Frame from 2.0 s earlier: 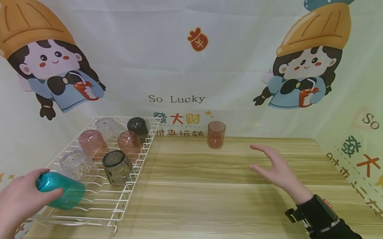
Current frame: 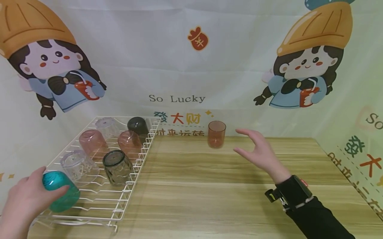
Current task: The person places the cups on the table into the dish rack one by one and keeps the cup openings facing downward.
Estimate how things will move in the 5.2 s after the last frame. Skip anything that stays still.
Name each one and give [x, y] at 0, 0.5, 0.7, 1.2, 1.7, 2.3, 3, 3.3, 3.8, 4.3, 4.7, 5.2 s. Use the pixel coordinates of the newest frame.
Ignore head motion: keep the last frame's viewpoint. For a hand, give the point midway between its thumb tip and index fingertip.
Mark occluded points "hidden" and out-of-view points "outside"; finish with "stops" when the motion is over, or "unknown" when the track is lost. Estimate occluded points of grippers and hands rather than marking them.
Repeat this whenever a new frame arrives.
left hand: [63, 174] [60, 166] [59, 163] [61, 155] [73, 147] [95, 137] [128, 132] [140, 133] [158, 138] [172, 145] [180, 148] [186, 151]

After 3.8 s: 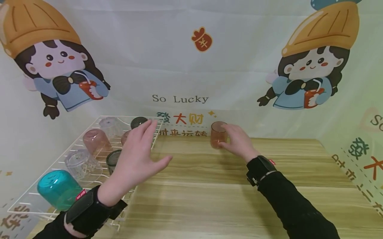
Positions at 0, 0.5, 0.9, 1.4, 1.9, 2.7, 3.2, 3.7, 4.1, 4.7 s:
translucent pink cup: [218, 135] [218, 135] [218, 135] [220, 135] [222, 135] [228, 136] [228, 136] [229, 133] [229, 130] [228, 127]
left hand: [161, 138] [176, 145] [183, 148] [189, 151] [196, 154] [205, 158] [206, 156] [207, 149] [205, 145] [201, 135]
right hand: [213, 133] [212, 133] [210, 134] [215, 135] [221, 138] [225, 138] [227, 140] [229, 139] [230, 138] [232, 136]

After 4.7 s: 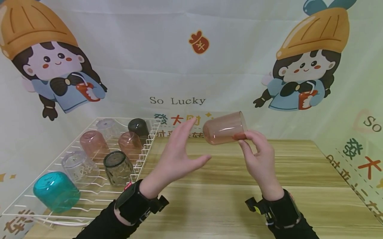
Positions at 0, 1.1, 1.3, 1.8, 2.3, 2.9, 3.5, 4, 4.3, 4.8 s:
translucent pink cup: [224, 128] [220, 132] [218, 133] [218, 135] [213, 136] [208, 139] [197, 137] [186, 138] [175, 141] [165, 144]
left hand: [199, 135] [201, 132] [201, 133] [202, 134] [199, 134] [194, 135] [182, 135] [173, 135] [162, 138] [154, 141]
right hand: [229, 137] [227, 140] [225, 142] [224, 144] [225, 141] [228, 142] [233, 144] [237, 145] [240, 146] [239, 150]

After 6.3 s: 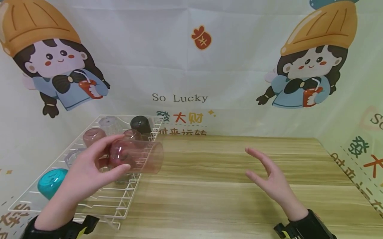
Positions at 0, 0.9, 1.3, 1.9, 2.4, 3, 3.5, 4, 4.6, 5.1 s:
translucent pink cup: [136, 157] [115, 168] [108, 175] [103, 181] [103, 182] [102, 183] [106, 185] [110, 187] [112, 187] [110, 190]
left hand: [129, 148] [114, 160] [110, 165] [107, 171] [108, 173] [104, 175] [107, 180] [111, 179] [114, 179] [115, 174]
right hand: [238, 157] [242, 160] [243, 163] [247, 165] [251, 164] [251, 165] [253, 165] [258, 161] [259, 158] [259, 156]

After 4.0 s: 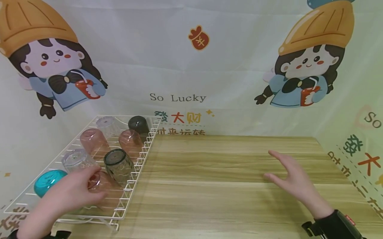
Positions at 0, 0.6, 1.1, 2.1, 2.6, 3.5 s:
left hand: [109, 180] [111, 180] [113, 175] [130, 148] [145, 139] unknown
right hand: [256, 160] [257, 158] [257, 155] [255, 154] [252, 154] unknown

